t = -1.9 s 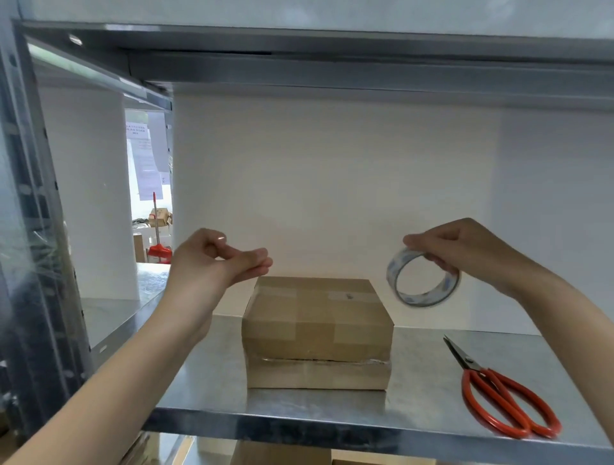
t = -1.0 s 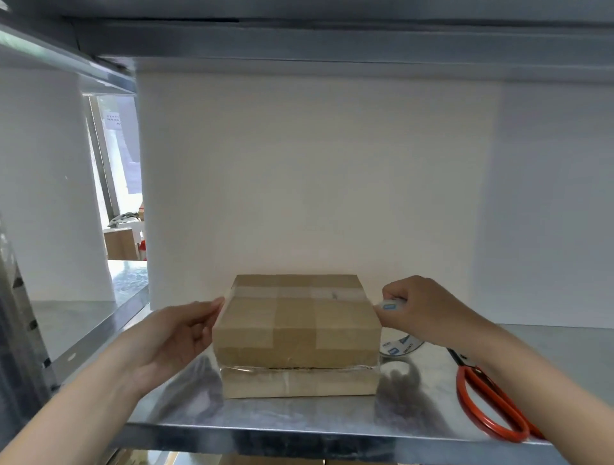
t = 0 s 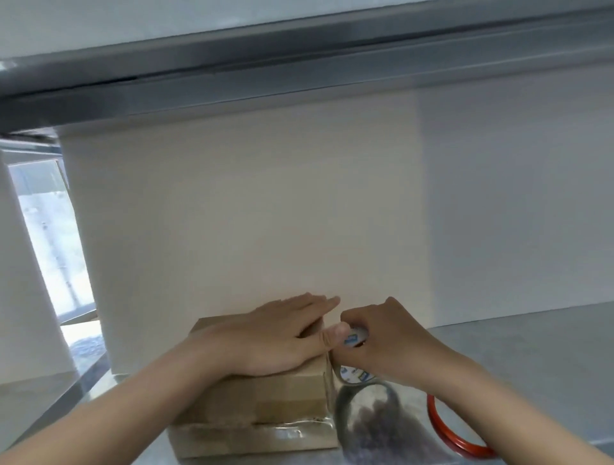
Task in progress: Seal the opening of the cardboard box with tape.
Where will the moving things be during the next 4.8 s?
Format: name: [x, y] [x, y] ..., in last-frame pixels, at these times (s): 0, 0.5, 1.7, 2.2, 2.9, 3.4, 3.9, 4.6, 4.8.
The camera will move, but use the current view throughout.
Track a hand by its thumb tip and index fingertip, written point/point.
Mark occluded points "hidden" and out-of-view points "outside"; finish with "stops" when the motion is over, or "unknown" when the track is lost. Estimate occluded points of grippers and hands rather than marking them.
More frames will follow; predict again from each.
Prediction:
flat brown cardboard box with shipping label: [257, 393] [243, 420] [235, 388] [203, 424] [224, 425] [213, 428] [211, 444] [207, 396] [196, 386]
roll of clear tape: [355, 357] [354, 355] [332, 305] [190, 323] [247, 309] [380, 370] [365, 399] [267, 220] [327, 273]
left hand: [343, 330]/[345, 297] [331, 433]/[331, 317] [182, 387]/[196, 292] outside/[142, 442] [229, 337]/[219, 324] [228, 373]/[218, 317] outside/[339, 346] [197, 327]/[203, 277] [167, 321]/[188, 281]
right hand: [329, 340]/[362, 344] [326, 336]/[368, 345] [294, 268]/[331, 295] [163, 270]/[196, 307] [221, 256]/[246, 290] [321, 345]/[363, 356] [312, 373]/[330, 385] [257, 164]/[290, 208] [298, 231]/[332, 256]

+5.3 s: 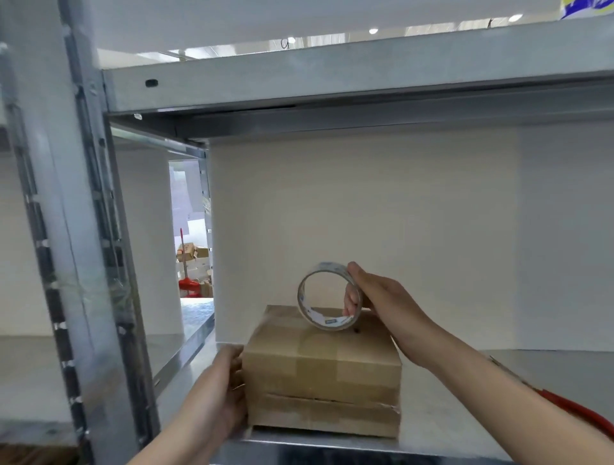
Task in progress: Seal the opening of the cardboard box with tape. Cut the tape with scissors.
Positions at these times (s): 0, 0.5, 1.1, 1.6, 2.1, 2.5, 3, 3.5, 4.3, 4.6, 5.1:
flat brown cardboard box with shipping label: [323, 371] [323, 378] [322, 378] [332, 380] [338, 376] [335, 379] [334, 379] [333, 381] [333, 381] [337, 382] [339, 383]
roll of clear tape: [329, 297] [325, 298] [445, 360] [458, 374] [459, 382] [445, 386] [445, 386] [445, 386] [445, 386] [434, 378] [455, 393]
red-handled scissors: [561, 403] [561, 403] [561, 403] [561, 403] [561, 403] [565, 428] [535, 437] [490, 450] [552, 416] [560, 414] [560, 414]
left hand: [247, 350]/[269, 361] [343, 305]/[316, 276] [319, 315]/[318, 297] [394, 315]/[407, 316] [400, 317]/[397, 346] [403, 322]/[402, 350] [403, 312]/[413, 343] [400, 310]/[397, 314] [415, 332]/[412, 330] [416, 318]/[416, 347] [383, 282]/[395, 285]
right hand: [351, 260]/[356, 306] [343, 259]/[349, 304] [402, 332]/[442, 341] [448, 319]/[482, 384] [451, 367]/[461, 388] [526, 419]/[557, 412] unknown

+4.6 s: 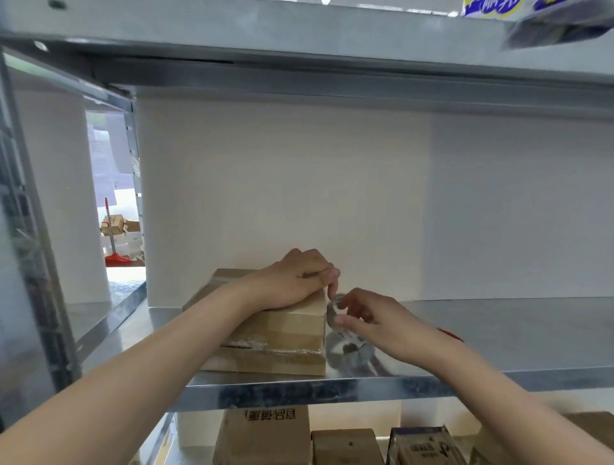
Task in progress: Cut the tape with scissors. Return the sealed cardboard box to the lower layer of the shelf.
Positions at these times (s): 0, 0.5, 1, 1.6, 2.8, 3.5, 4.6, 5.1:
flat brown cardboard box with shipping label: [267, 328] [270, 330] [258, 324] [243, 400] [386, 449] [364, 437] hidden hidden
roll of clear tape: [347, 316] [366, 332] [376, 324] [376, 324] [376, 324] [376, 324] hidden hidden
left hand: [339, 271]/[338, 296] [312, 240]/[323, 244] [209, 284]/[214, 271] [155, 372]/[162, 320] [345, 446]/[336, 422] [368, 435]/[379, 406] outside outside
right hand: [334, 313]/[338, 311] [347, 270]/[343, 278] [301, 283]/[316, 258] [304, 329]/[316, 290] [424, 428]/[427, 422] [403, 422]/[417, 400] outside outside

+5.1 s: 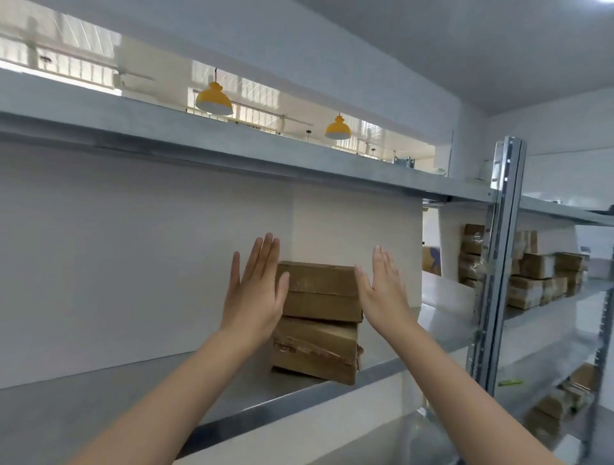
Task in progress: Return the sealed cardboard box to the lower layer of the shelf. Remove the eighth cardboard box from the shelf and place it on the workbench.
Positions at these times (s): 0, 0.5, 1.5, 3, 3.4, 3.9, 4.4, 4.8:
left hand: [282, 269]/[272, 236] [282, 252]/[290, 267] unknown
right hand: [358, 264]/[378, 244] [358, 251]/[355, 257] unknown

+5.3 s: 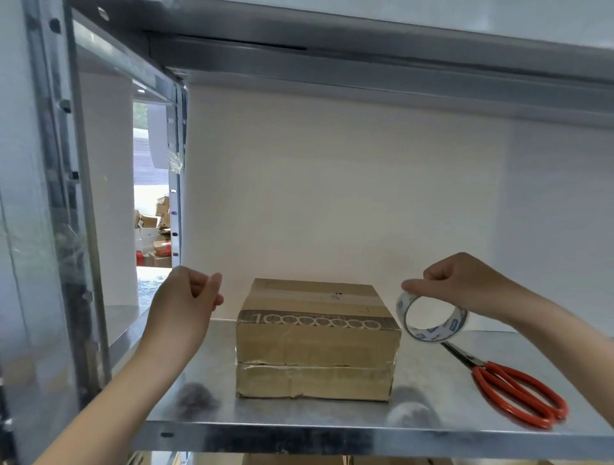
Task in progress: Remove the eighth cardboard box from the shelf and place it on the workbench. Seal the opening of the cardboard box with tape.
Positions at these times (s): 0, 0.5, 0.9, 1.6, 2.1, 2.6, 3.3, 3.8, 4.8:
roll of clear tape: [432, 313] [416, 337] [413, 343] [419, 205] [342, 199] [434, 233] [311, 264] [332, 267] [410, 212]
brown cardboard box with dark patterned stripe: [317, 340] [319, 342] [319, 350] [400, 314] [389, 311] [366, 308] [333, 330] [296, 338] [345, 295]
left hand: [216, 271]/[213, 286] [240, 316]/[240, 322] [391, 283]/[378, 271] [396, 253]/[386, 206] [385, 271]/[362, 214] [340, 275]/[330, 210] [274, 343]/[262, 277] [313, 338]/[273, 257] [363, 289]/[343, 212]
right hand: [402, 285]/[449, 291] [380, 307]/[424, 313] [382, 308]/[426, 315] [469, 195]/[433, 232] [312, 210]/[315, 184] [415, 183]/[429, 214] [334, 248]/[322, 278] [334, 216]/[343, 258] [432, 209]/[412, 235]

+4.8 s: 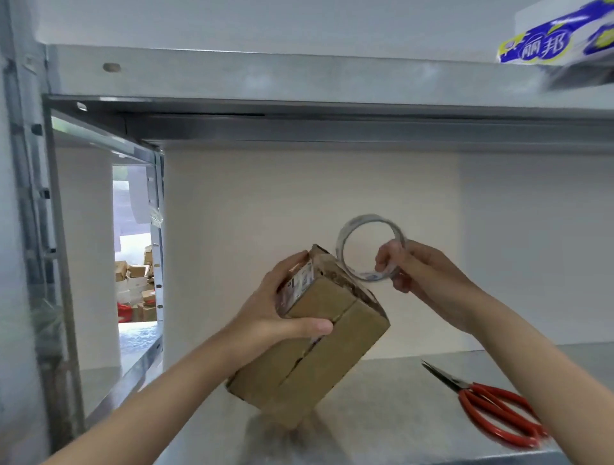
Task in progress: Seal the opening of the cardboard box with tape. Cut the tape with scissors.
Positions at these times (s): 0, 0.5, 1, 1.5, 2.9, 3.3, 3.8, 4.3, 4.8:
roll of clear tape: [371, 247] [345, 241] [363, 271] [240, 318] [376, 342] [404, 349] [417, 357] [412, 362] [412, 362]
brown cardboard box with dark patterned stripe: [307, 337] [310, 358] [326, 349] [286, 387] [292, 383] [293, 385] [285, 392] [297, 392] [298, 390]
left hand: [333, 327]/[312, 253] [311, 344]/[271, 273] [323, 340]/[273, 287] [273, 359]/[241, 303] [317, 321]/[322, 317] [347, 333]/[350, 309] [369, 321]/[361, 326] [376, 327]/[380, 353] [372, 323]/[380, 347]
right hand: [389, 243]/[377, 268] [347, 205]/[357, 228] [372, 225]/[353, 246] [212, 277]/[228, 300] [347, 319]/[381, 323] [399, 322]/[423, 355] [402, 365]/[419, 369] [469, 396]/[494, 396] [443, 375]/[470, 429]

